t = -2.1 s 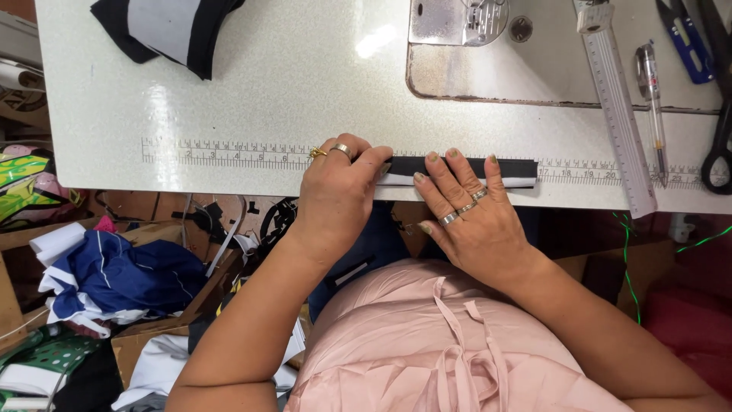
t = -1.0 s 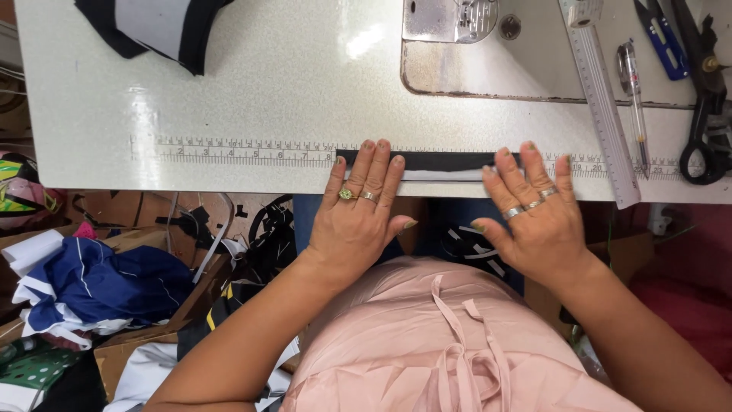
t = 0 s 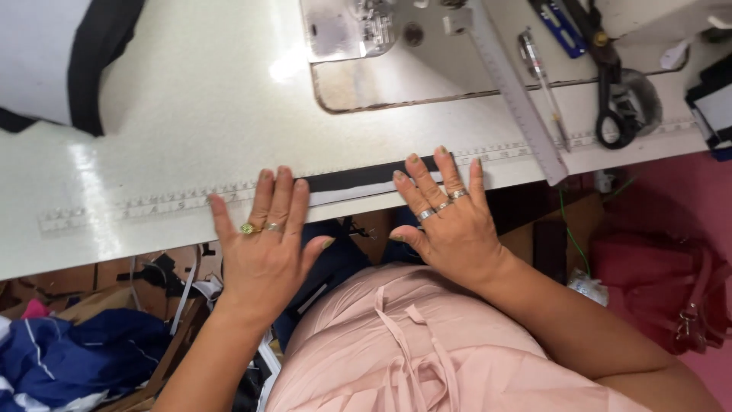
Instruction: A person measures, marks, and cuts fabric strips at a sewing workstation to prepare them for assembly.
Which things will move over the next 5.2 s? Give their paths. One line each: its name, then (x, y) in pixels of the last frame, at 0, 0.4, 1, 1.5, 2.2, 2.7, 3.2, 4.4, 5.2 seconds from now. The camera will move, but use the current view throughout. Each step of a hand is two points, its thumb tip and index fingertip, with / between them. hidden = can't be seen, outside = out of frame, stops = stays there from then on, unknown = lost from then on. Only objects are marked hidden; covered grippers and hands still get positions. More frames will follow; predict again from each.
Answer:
black fabric strip with white interfacing: (357, 183) (375, 174) (279, 154) (286, 138) (278, 130) (280, 126) (279, 128) (297, 136) (292, 133)
metal ruler: (515, 89) (515, 89) (522, 68) (493, 85) (491, 121) (491, 116) (486, 118) (323, 178) (323, 169)
clear ballpoint pen: (544, 89) (544, 89) (549, 96) (554, 131) (573, 169) (568, 174) (572, 171) (425, 161) (384, 136)
left hand: (332, 233)/(307, 181) (359, 195)/(330, 172) (261, 174)/(214, 136) (307, 165)/(273, 123) (295, 162)/(253, 111) (298, 158)/(254, 110) (296, 159)/(253, 111) (324, 170)/(264, 113) (325, 170)/(263, 109)
right hand: (389, 235)/(392, 177) (545, 122)/(569, 84) (544, 118)/(556, 93) (543, 154)/(558, 133) (562, 174)/(566, 163) (564, 168)/(560, 159) (569, 188)/(572, 148) (412, 182)/(415, 195) (382, 171)/(379, 155)

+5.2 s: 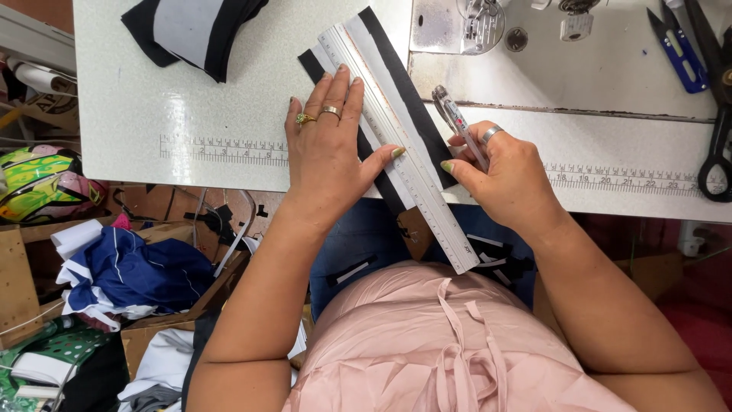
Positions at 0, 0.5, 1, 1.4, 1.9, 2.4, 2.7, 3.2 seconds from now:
clear ballpoint pen: (463, 130) (464, 130) (545, 156) (442, 93) (409, 41) (489, 175) (496, 159) (403, 53)
right hand: (452, 164)/(453, 149) (452, 166)/(455, 152) (487, 150)/(467, 127) (377, 91)/(385, 81) (374, 38)/(365, 25) (447, 167)/(433, 154) (452, 155)/(437, 131) (377, 52)/(361, 34)

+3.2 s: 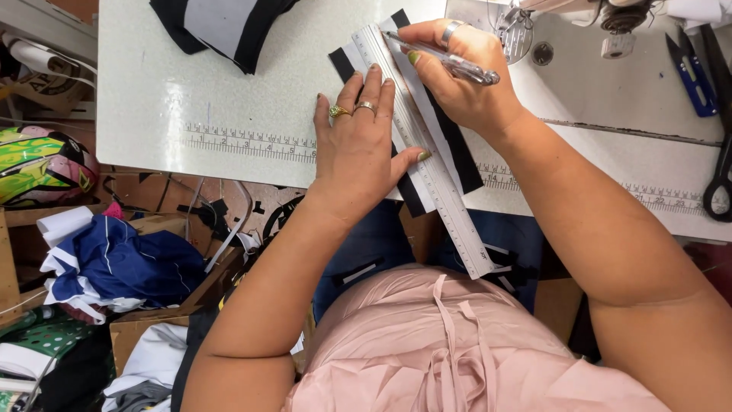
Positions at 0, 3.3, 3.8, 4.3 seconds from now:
black fabric strip with white interfacing: (406, 113) (338, 132) (307, 123) (305, 119)
metal ruler: (422, 152) (634, 120) stops
clear ballpoint pen: (444, 57) hidden outside outside
left hand: (423, 153)/(389, 84) (422, 146)/(422, 124) (434, 159)/(451, 121) (452, 165)/(472, 140)

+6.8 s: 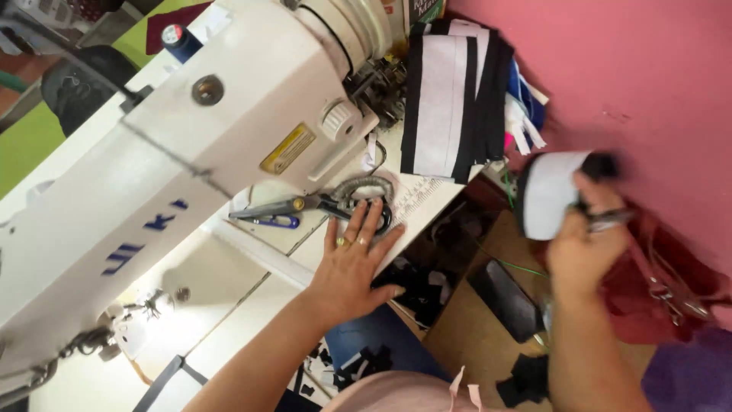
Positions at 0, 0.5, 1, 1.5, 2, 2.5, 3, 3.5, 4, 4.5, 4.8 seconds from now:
black fabric strip with white interfacing: (174, 391) (174, 391) (174, 391) (206, 382) (205, 384) (189, 396) (203, 380) (211, 379) (212, 383) (214, 387) (215, 389)
clear ballpoint pen: (604, 222) (547, 85) (468, 89) (374, 159) (277, 231) (294, 240) stops
large black tailor scissors: (309, 205) (309, 205) (309, 205) (309, 205) (309, 205) (324, 192) (310, 288) (294, 399) (280, 392) (261, 393) (264, 390)
curved black and white fabric piece: (560, 192) (471, 72) (445, 101) (409, 142) (363, 193) stops
left hand: (399, 287)/(402, 224) (314, 313)/(306, 264) (167, 405)/(124, 383) outside (180, 411)/(156, 392) outside/(140, 395) (178, 410)/(148, 388) (186, 405)/(147, 389) (192, 407)/(152, 389) (207, 407)/(158, 392) (212, 411)/(165, 395)
right hand: (569, 209)/(570, 175) (506, 81)/(529, 32) (458, 100)/(471, 80) (366, 197)/(369, 183) (298, 241)/(284, 229) (380, 225)/(346, 194) unknown

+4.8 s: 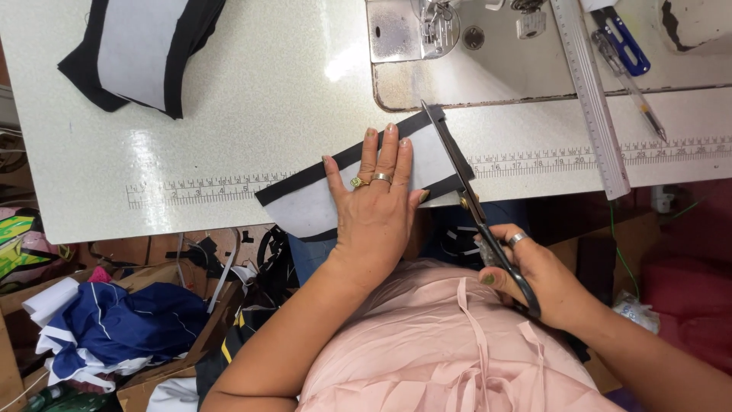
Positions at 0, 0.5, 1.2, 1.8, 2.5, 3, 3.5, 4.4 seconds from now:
black fabric strip with white interfacing: (364, 172) (331, 118) (330, 144) (367, 166) (376, 170) (377, 172) (331, 139) (402, 167)
large black tailor scissors: (472, 206) (524, 205) (563, 230) (492, 212) (488, 208) (482, 199) (711, 144) (684, 64)
left hand: (417, 189)/(407, 141) (333, 192)/(387, 161) (356, 169)/(368, 140) (395, 196)/(407, 168) (397, 206)/(415, 179) (402, 209)/(417, 181) (484, 215)/(486, 142) (415, 210)/(431, 182)
right hand: (480, 272)/(481, 239) (550, 275)/(532, 243) (602, 304)/(568, 251) (516, 289)/(503, 233) (497, 278)/(497, 237) (493, 267)/(491, 232) (690, 224)/(719, 158) (489, 200)/(492, 176)

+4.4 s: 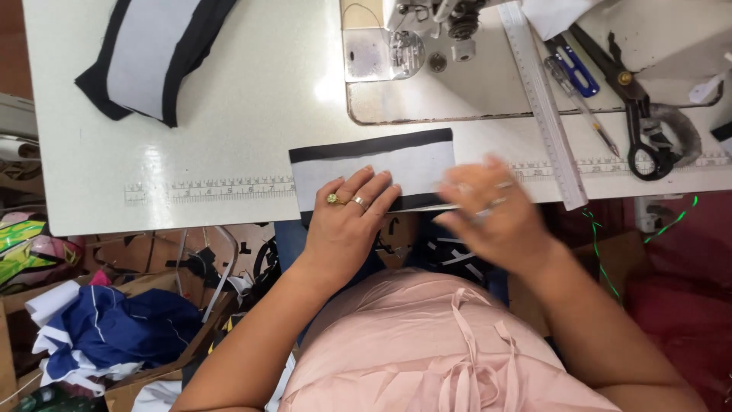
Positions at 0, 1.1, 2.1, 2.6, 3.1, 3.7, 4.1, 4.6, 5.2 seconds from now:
black fabric strip with white interfacing: (373, 174) (373, 170) (372, 172) (370, 168) (372, 173) (381, 167) (392, 164) (424, 151) (408, 165)
left hand: (386, 214)/(397, 187) (327, 184)/(326, 178) (326, 182)/(337, 166) (394, 246)/(366, 193) (362, 239)/(347, 193) (360, 216)/(350, 184) (347, 173)/(358, 157) (392, 158)/(398, 149) (361, 187)/(371, 184)
right hand: (449, 205)/(450, 182) (423, 164)/(419, 161) (377, 219)/(360, 190) (383, 216)/(363, 190) (390, 216)/(371, 190) (430, 175)/(451, 179) (427, 170)/(407, 129) (446, 146)/(419, 116) (453, 169)/(437, 157)

